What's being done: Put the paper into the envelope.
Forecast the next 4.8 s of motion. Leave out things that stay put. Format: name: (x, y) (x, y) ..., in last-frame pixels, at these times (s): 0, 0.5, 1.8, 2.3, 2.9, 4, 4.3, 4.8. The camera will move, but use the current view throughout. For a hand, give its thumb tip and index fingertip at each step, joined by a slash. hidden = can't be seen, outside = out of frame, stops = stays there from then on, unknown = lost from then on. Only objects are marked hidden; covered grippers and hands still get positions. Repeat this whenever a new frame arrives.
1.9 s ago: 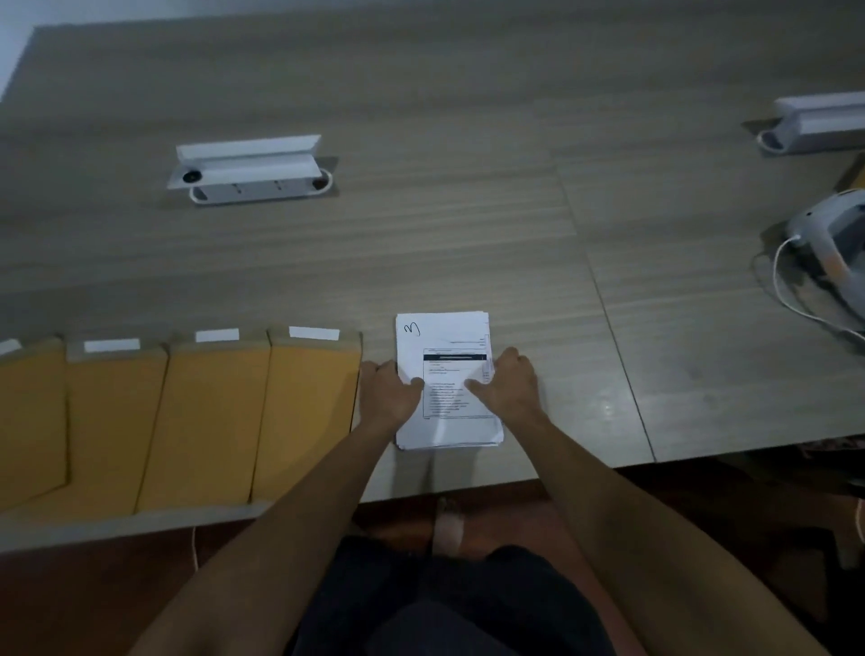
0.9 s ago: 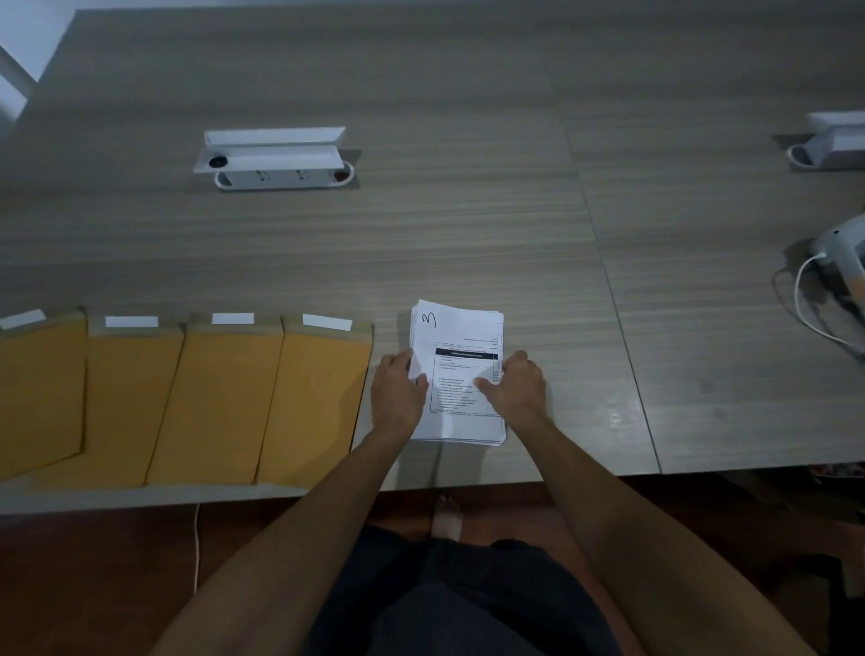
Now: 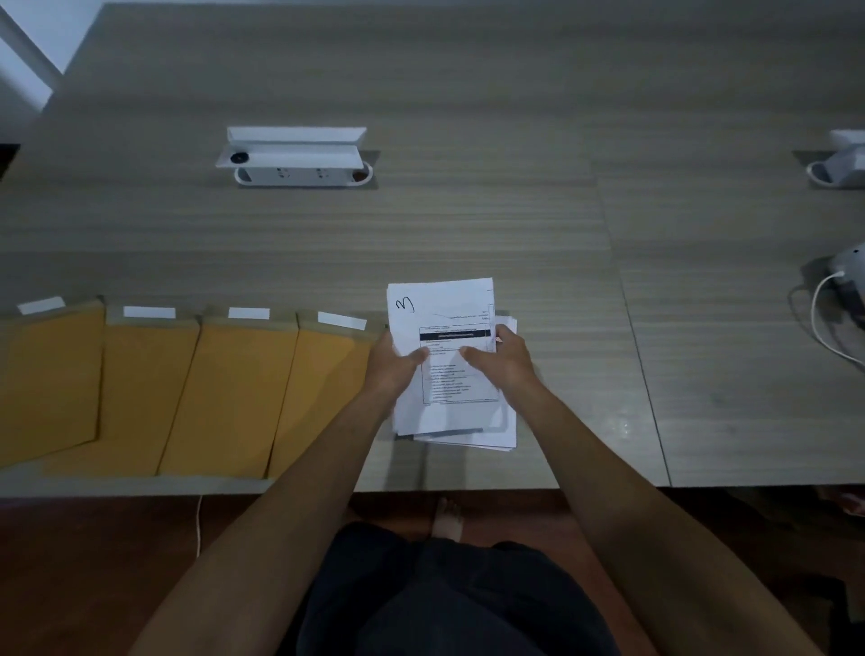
white papers with black header bar and handwritten 3: (443, 356) (396, 303) (347, 315) (373, 289) (393, 262) (377, 279) (364, 283) (357, 297)
manila envelope with white strip: (232, 394) (232, 394) (226, 394) (210, 378) (211, 369) stops
left hand: (425, 347)/(415, 333) (387, 317)/(382, 307) (279, 351)/(246, 333) (223, 369)/(209, 335) (316, 384)/(316, 328) (315, 386)/(318, 326) (315, 383)/(318, 326) (324, 369)/(320, 314)
right hand: (459, 349)/(470, 336) (432, 338)/(435, 320) (363, 333)/(384, 330) (384, 310)/(406, 304) (414, 272)/(428, 263) (392, 270)/(405, 259) (380, 272)/(388, 261) (366, 296)/(373, 290)

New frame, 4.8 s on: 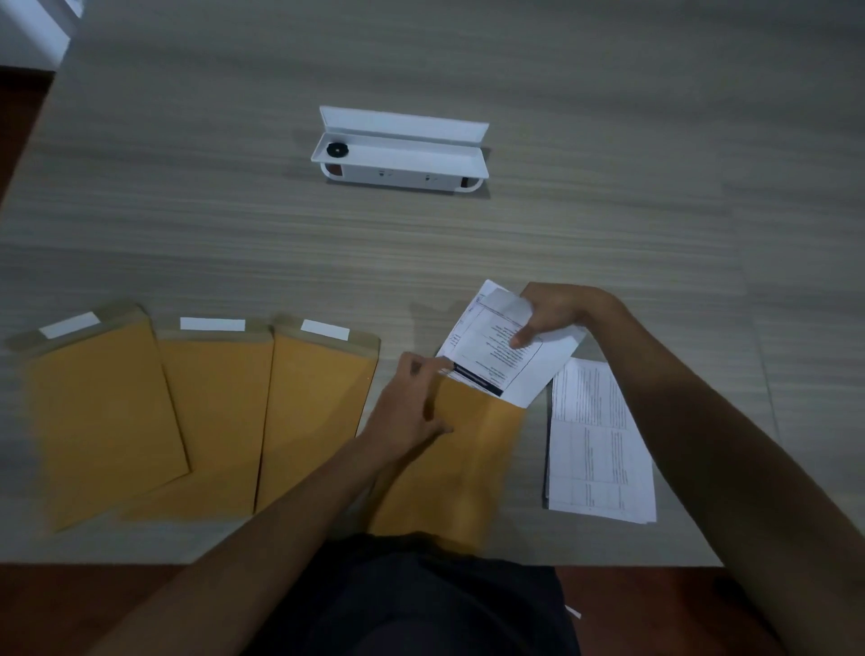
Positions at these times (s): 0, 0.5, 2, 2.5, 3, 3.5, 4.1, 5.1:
white papers with black header bar and handwritten 3: (500, 350) (485, 351) (475, 368) (469, 366) (477, 362) (469, 366) (465, 365) (475, 362)
left hand: (457, 429)/(450, 362) (451, 403)/(443, 374) (453, 403)/(448, 358) (451, 399)/(445, 355) (456, 383)/(454, 355) (438, 346)/(451, 356) stops
right hand: (511, 351)/(512, 339) (505, 323)/(500, 318) (488, 346)/(482, 337) (492, 350)/(485, 341) (499, 340)/(493, 330) (489, 341)/(484, 339) (479, 343)/(473, 340) (485, 328)/(474, 327)

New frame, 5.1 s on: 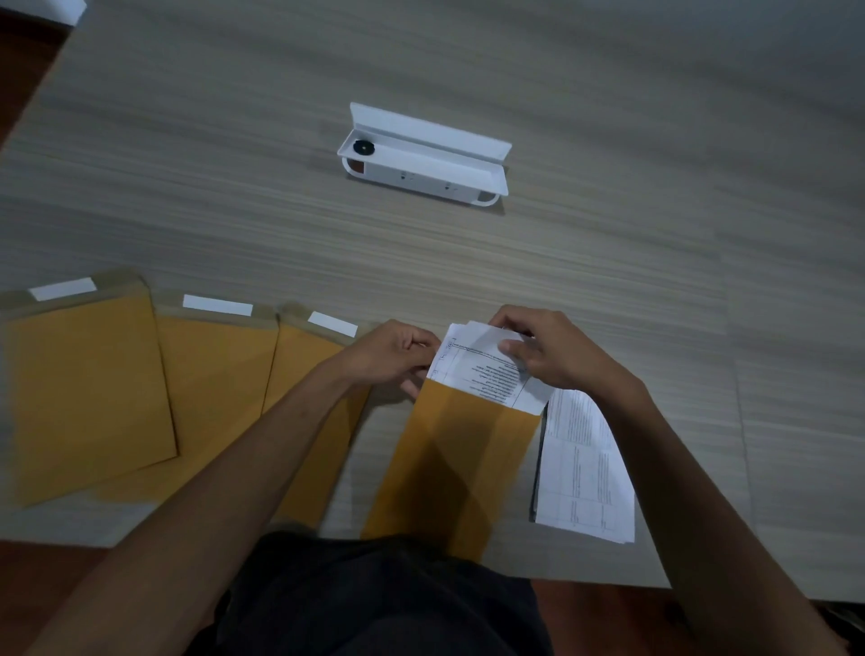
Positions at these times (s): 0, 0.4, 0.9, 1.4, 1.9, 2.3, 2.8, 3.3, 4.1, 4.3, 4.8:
white papers with black header bar and handwritten 3: (487, 372) (478, 380) (458, 377) (451, 380) (436, 380) (432, 381) (430, 379) (423, 379) (434, 387) (436, 389) hidden
manila envelope with white strip: (451, 463) (451, 461) (446, 453) (436, 455) (432, 459) (431, 460) (428, 458) (426, 457) (433, 460) stops
left hand: (447, 352)/(455, 361) (448, 353)/(454, 364) (444, 342)/(449, 351) (442, 349)/(446, 359) (436, 351)/(441, 364) (438, 351)/(443, 363) (434, 349)/(436, 365) (424, 350)/(426, 367) (427, 351)/(434, 365) stops
right hand: (500, 339)/(489, 337) (490, 366)/(483, 363) (478, 385)/(470, 372) (465, 389)/(463, 367) (458, 376)/(454, 381) (455, 375)/(447, 379) (454, 376)/(449, 380) (444, 380)/(438, 372) (435, 390)/(441, 382) (441, 394)/(447, 387) (441, 418)/(449, 387)

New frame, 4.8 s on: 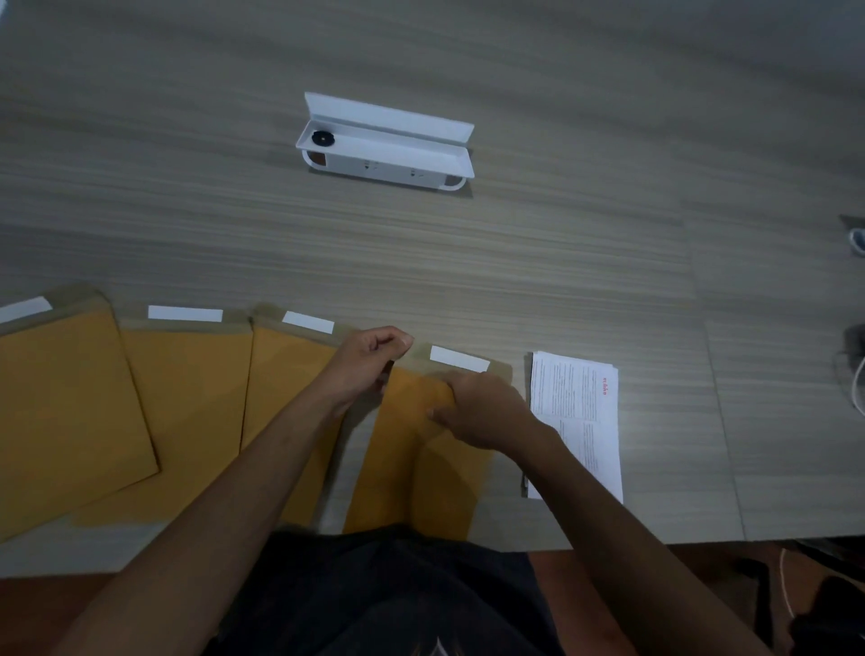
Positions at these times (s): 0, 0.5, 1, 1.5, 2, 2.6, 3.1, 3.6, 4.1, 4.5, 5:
white printed papers with red logo: (576, 425) (576, 425) (576, 425) (576, 425) (576, 425) (580, 427) (585, 426) (587, 420) (563, 402) (493, 392) (429, 384)
manila envelope with white strip: (423, 446) (430, 433) (435, 423) (436, 443) stops
left hand: (409, 338)/(417, 350) (400, 322)/(406, 336) (466, 363)/(461, 344) (560, 430)/(548, 412) (551, 416)/(545, 406) (555, 410)/(552, 394) (559, 405)/(547, 404) (555, 402)/(555, 398) (550, 397)/(533, 375) (492, 399)/(466, 371) (423, 415)/(404, 386)
right hand: (426, 405)/(431, 374) (444, 379)/(451, 355) (543, 388)/(549, 377) (588, 443)/(626, 429) (590, 443)/(626, 429) (591, 445)/(626, 429) (617, 431)/(644, 431) (625, 415)/(621, 409) (598, 394)/(594, 381) (519, 395)/(516, 370) (444, 406)/(448, 380)

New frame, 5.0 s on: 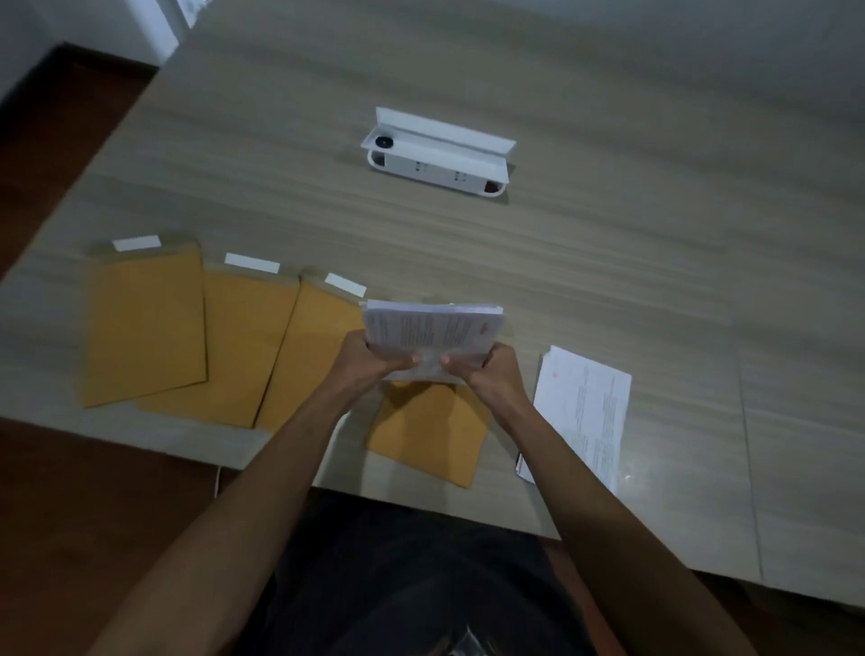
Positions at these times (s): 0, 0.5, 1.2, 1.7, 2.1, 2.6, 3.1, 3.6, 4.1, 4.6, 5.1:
white printed papers with red logo: (432, 341) (398, 285) (431, 335) (448, 337) (470, 316) (443, 306) (423, 300) (423, 298) (413, 311) (411, 322) (409, 328)
manila envelope with white strip: (314, 360) (314, 360) (314, 360) (322, 364) (335, 382) (336, 380) (330, 379) (332, 382) (328, 382) stops
left hand: (420, 361)/(408, 334) (396, 308)/(391, 289) (392, 335)/(388, 313) (378, 319)/(367, 297) (351, 380)/(363, 309) (342, 388)/(367, 317) (342, 389)/(362, 318) (343, 389)/(361, 316) (346, 386)/(367, 312) (372, 392)/(366, 289) (371, 402)/(374, 296)
right hand: (442, 360)/(451, 342) (420, 317)/(434, 306) (455, 341)/(465, 330) (465, 352)/(479, 343) (490, 321)/(500, 311) (465, 302)/(473, 288) (442, 294)/(436, 282) (445, 290)/(438, 278) (430, 300)/(427, 290) (427, 311)/(424, 302) (423, 318)/(421, 308)

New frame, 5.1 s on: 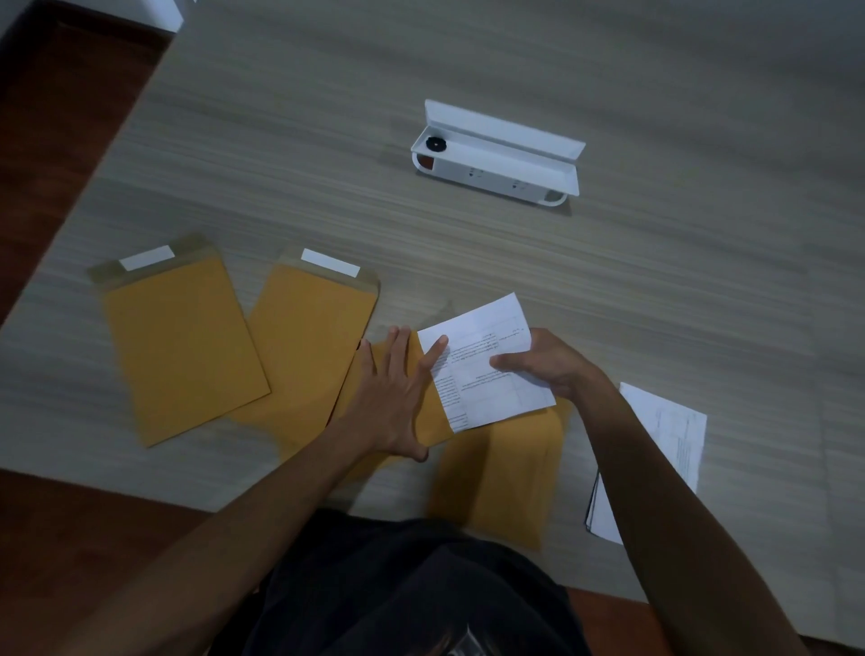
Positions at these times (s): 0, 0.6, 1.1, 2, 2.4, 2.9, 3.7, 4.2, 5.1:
white printed papers with red logo: (472, 369) (471, 369) (474, 376) (476, 398) (474, 401) (478, 390) (465, 357) (460, 351) (447, 357)
manila envelope with white strip: (373, 421) (375, 419) (382, 429) (382, 442) (392, 438) (402, 427) (405, 422) (405, 421) (393, 406)
left hand: (434, 457)/(437, 337) (436, 455)/(441, 336) (407, 340)/(409, 361) (403, 363)/(402, 374) (412, 358)/(415, 370) (421, 346)/(425, 357) (424, 339)/(432, 348) (421, 339)/(427, 347) (411, 335)/(391, 301)
right hand: (490, 362)/(485, 347) (488, 365)/(480, 349) (499, 370)/(490, 357) (496, 385)/(490, 374) (487, 392)/(479, 379) (492, 369)/(487, 368) (475, 369)/(470, 378) (471, 366)/(465, 356) (510, 379)/(515, 358)

